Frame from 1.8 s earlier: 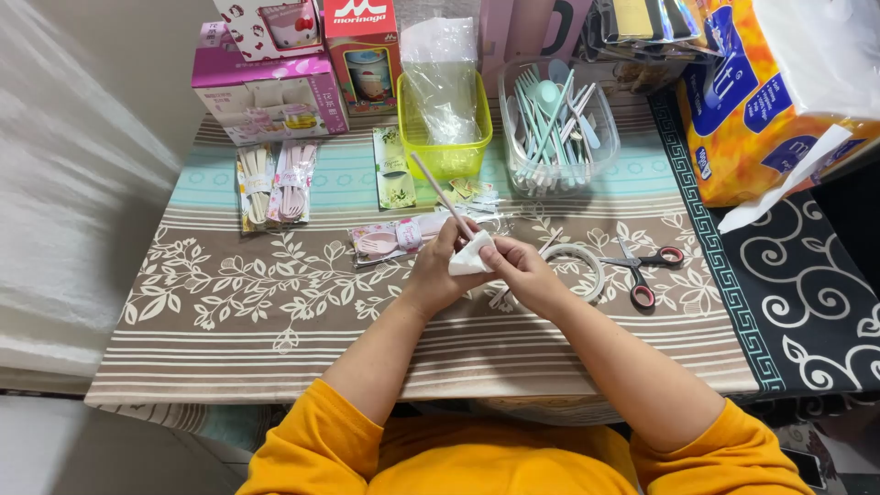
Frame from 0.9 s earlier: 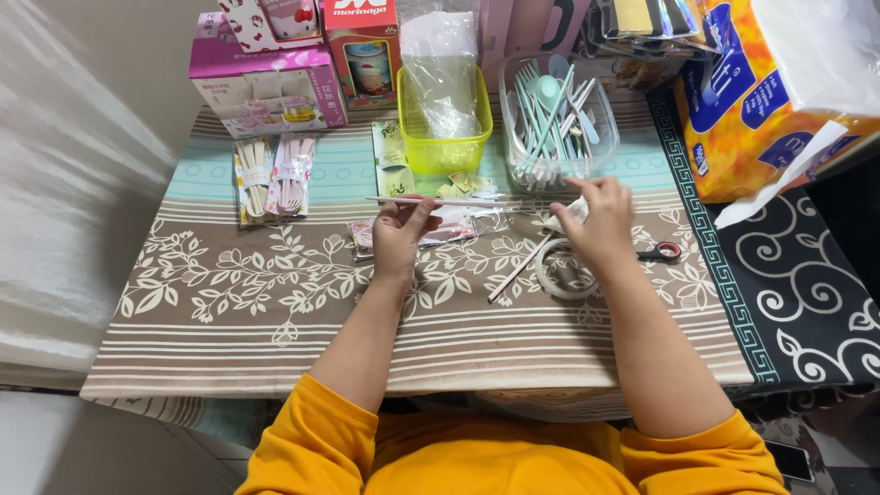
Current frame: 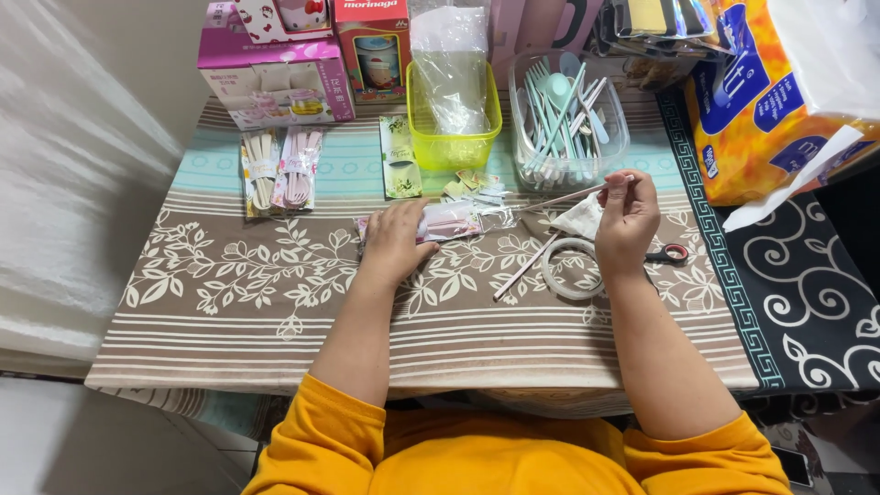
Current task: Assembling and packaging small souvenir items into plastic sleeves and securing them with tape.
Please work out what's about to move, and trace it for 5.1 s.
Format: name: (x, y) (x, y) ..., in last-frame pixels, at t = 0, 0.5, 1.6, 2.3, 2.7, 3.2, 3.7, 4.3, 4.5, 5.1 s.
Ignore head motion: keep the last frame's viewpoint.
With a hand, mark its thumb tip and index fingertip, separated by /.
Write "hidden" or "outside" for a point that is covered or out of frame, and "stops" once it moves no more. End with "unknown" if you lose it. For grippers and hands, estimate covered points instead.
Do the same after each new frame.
pink chopstick: (572, 195) (560, 191) (529, 199) (505, 209) hidden hidden hidden hidden hidden hidden
pink chopstick: (528, 264) (528, 264) (528, 264) (528, 264) (528, 264) (531, 261) (511, 227) (498, 231) (461, 210) (463, 205)
white tissue: (579, 219) (579, 219) (579, 219) (579, 219) (579, 219) (576, 215) (541, 207) (494, 235) (505, 230) (510, 227)
plastic sleeve with pink cutlery set: (421, 224) (438, 220) (460, 217) (469, 219) (448, 215) (423, 229) stops
left hand: (435, 247)/(428, 199) (450, 247)/(442, 191) (473, 241)/(448, 170) (478, 243)/(450, 172) (454, 238)/(438, 171) (517, 288)/(504, 275) (480, 223)/(476, 218) (492, 230)/(489, 223) (422, 193)/(427, 198) (412, 187)/(419, 188)
right hand: (621, 172)/(607, 181) (629, 172)/(610, 180) (573, 188)/(585, 187) (543, 209)/(545, 200) (560, 196)/(556, 193) (581, 221)/(588, 216) (554, 204)/(555, 205) (495, 238)/(495, 237) (509, 229)/(510, 230) (521, 221)/(522, 234)

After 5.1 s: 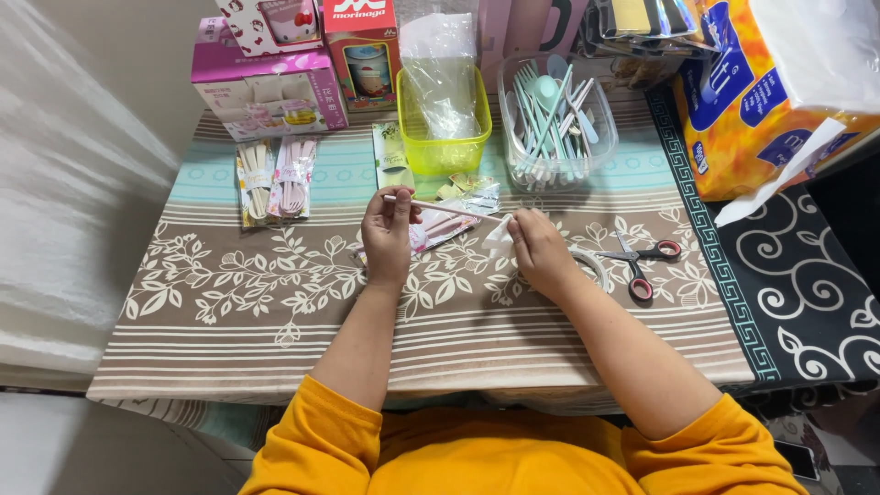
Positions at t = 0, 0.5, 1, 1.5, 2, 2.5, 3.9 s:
pink chopstick: (454, 209) (470, 219) (527, 237) (512, 222) (530, 232) (524, 205) (480, 225)
white tissue: (500, 230) (520, 225) (575, 202) (563, 193) (564, 185) (511, 212) (514, 223)
left hand: (402, 193)/(410, 194) (418, 205)/(422, 236) (490, 264)/(491, 272) (483, 249)/(484, 253) (494, 266)/(496, 260) (496, 260)/(489, 242) (466, 230)/(466, 224)
right hand: (513, 223)/(514, 236) (538, 208)/(531, 226) (602, 187)/(581, 197) (584, 182)/(564, 184) (577, 184)/(564, 194) (522, 209)/(508, 215) (524, 213)/(534, 230)

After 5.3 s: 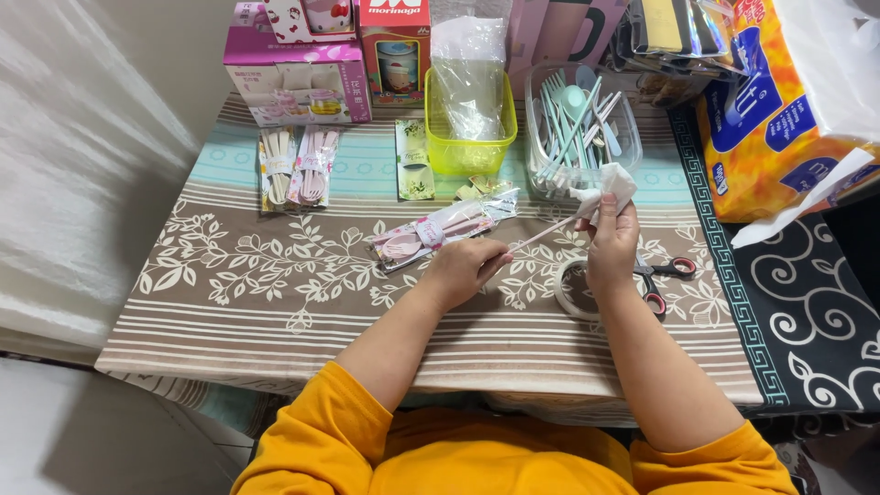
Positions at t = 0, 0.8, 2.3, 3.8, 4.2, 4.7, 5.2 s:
pink chopstick: (545, 232) (490, 212) (538, 231) (497, 212) (550, 247) (533, 229) (531, 238)
white tissue: (608, 191) (503, 253) (549, 218) (556, 210) (600, 194) (559, 202) (556, 211)
left hand: (507, 255)/(507, 253) (469, 220)/(480, 189) (506, 257)/(506, 233) (459, 201)/(453, 201) (508, 271)/(511, 265) (501, 260)/(503, 250) (504, 265)/(501, 260)
right hand: (610, 195)/(597, 198) (504, 257)/(505, 262) (547, 221)/(547, 231) (564, 211)/(559, 232) (611, 196)/(588, 220) (572, 207)/(550, 224) (554, 217)/(544, 216)

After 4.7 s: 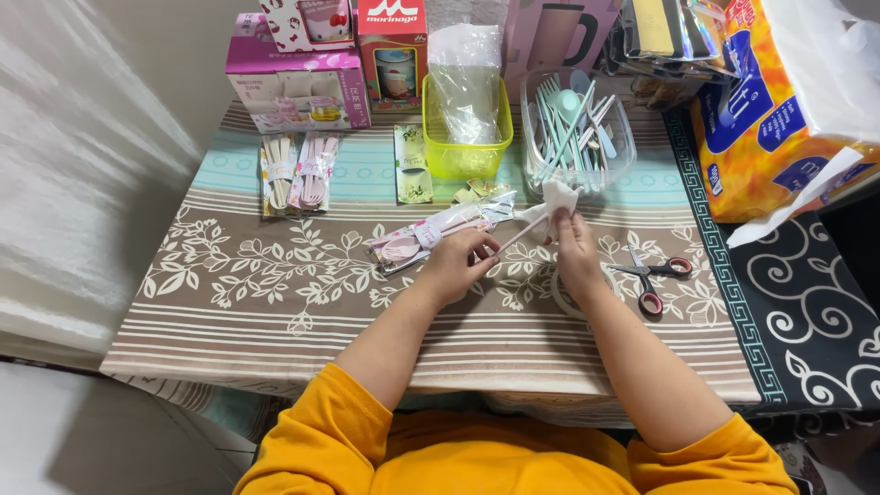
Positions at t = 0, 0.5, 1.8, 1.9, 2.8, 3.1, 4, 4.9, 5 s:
pink chopstick: (528, 230) (526, 238) (467, 214) (470, 213) (500, 217) (524, 229) (466, 203) (572, 220) (576, 212)
white tissue: (553, 202) (549, 209) (513, 229) (518, 224) (556, 202) (579, 195) (610, 199) (599, 215) (597, 218)
left hand: (497, 260)/(499, 250) (500, 265)/(497, 260) (439, 204)/(431, 201) (440, 203)/(433, 201) (463, 210)/(458, 212) (480, 224)/(467, 249) (425, 194)/(426, 195) (486, 244)/(474, 195) (461, 250)/(453, 199)
right hand: (565, 207)/(544, 224) (547, 216)/(538, 216) (520, 230)/(524, 244) (530, 223)/(529, 241) (569, 207)/(553, 221) (591, 200)/(572, 224) (606, 203)/(611, 197) (561, 219)/(555, 200) (572, 213)/(575, 185)

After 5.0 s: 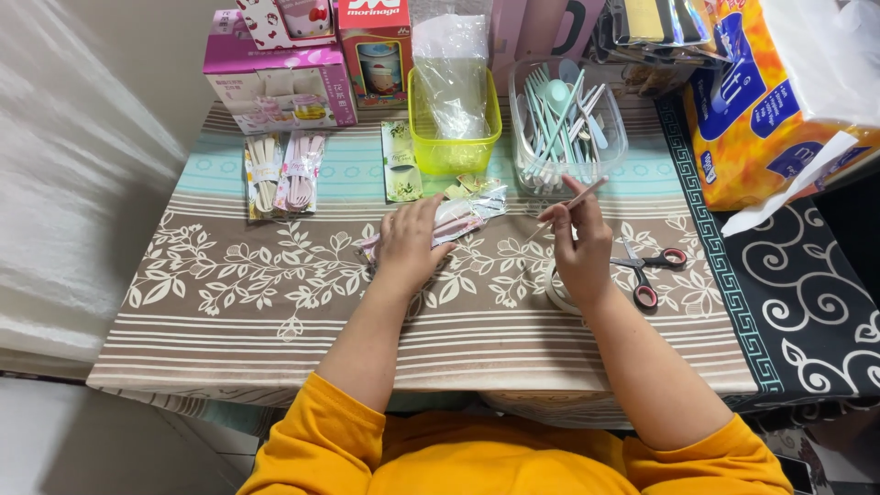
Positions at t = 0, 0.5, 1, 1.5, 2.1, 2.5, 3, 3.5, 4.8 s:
pink chopstick: (567, 208) (584, 204) (644, 183) (620, 187) (567, 197) (543, 204) (516, 214) (512, 223) hidden
plastic sleeve with pink cutlery set: (424, 231) (437, 206) (449, 211) (453, 215) (461, 220) (467, 222) (474, 225) (482, 232) (474, 235)
left hand: (452, 249)/(442, 198) (457, 225)/(439, 181) (466, 241)/(452, 187) (468, 243)/(456, 190) (476, 247)/(463, 189) (477, 250)/(463, 187) (481, 251)/(468, 190) (490, 262)/(480, 198) (485, 234)/(476, 226)
right hand: (562, 210)/(565, 180) (594, 198)/(617, 159) (681, 178)/(738, 169) (672, 182)/(701, 165) (618, 185)/(637, 180) (595, 190)/(613, 188) (564, 204)/(579, 203) (546, 215)/(550, 212) (477, 259)/(489, 255)

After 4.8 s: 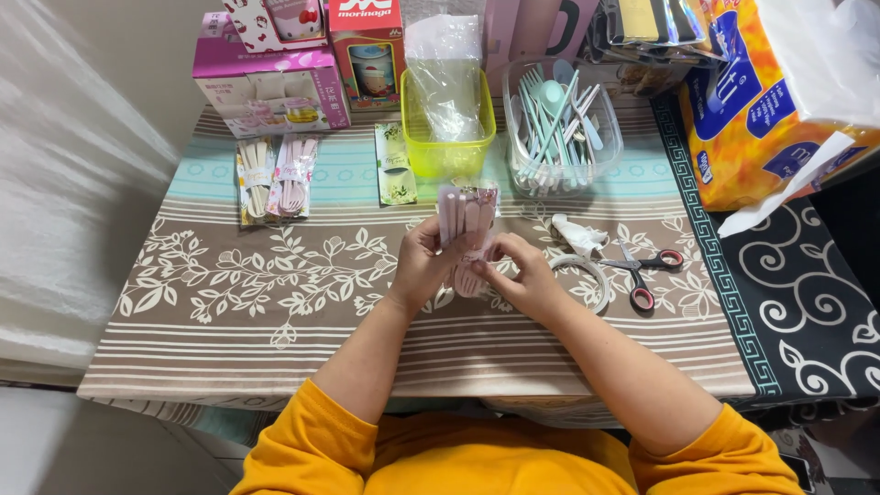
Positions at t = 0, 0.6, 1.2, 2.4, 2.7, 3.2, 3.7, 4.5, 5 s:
plastic sleeve with pink cutlery set: (467, 239) (469, 235) (443, 209) (411, 259) stops
roll of white tape: (576, 286) (576, 286) (576, 286) (516, 232) (511, 225) (504, 246) (497, 247) (503, 236) (477, 255)
left hand: (479, 239)/(469, 231) (472, 229)/(466, 216) (447, 216)/(439, 204) (494, 254)/(496, 240) (481, 243)/(485, 221) (493, 253)/(493, 230) (480, 238)/(483, 218) (490, 246)/(491, 241) (480, 238)/(476, 244)
right hand: (471, 263)/(483, 259) (467, 267)/(484, 261) (501, 247)/(502, 235) (537, 223)/(543, 208) (535, 227)/(545, 217) (514, 240)/(517, 227) (496, 263)/(509, 252) (492, 262)/(509, 256) (495, 257)/(481, 256)

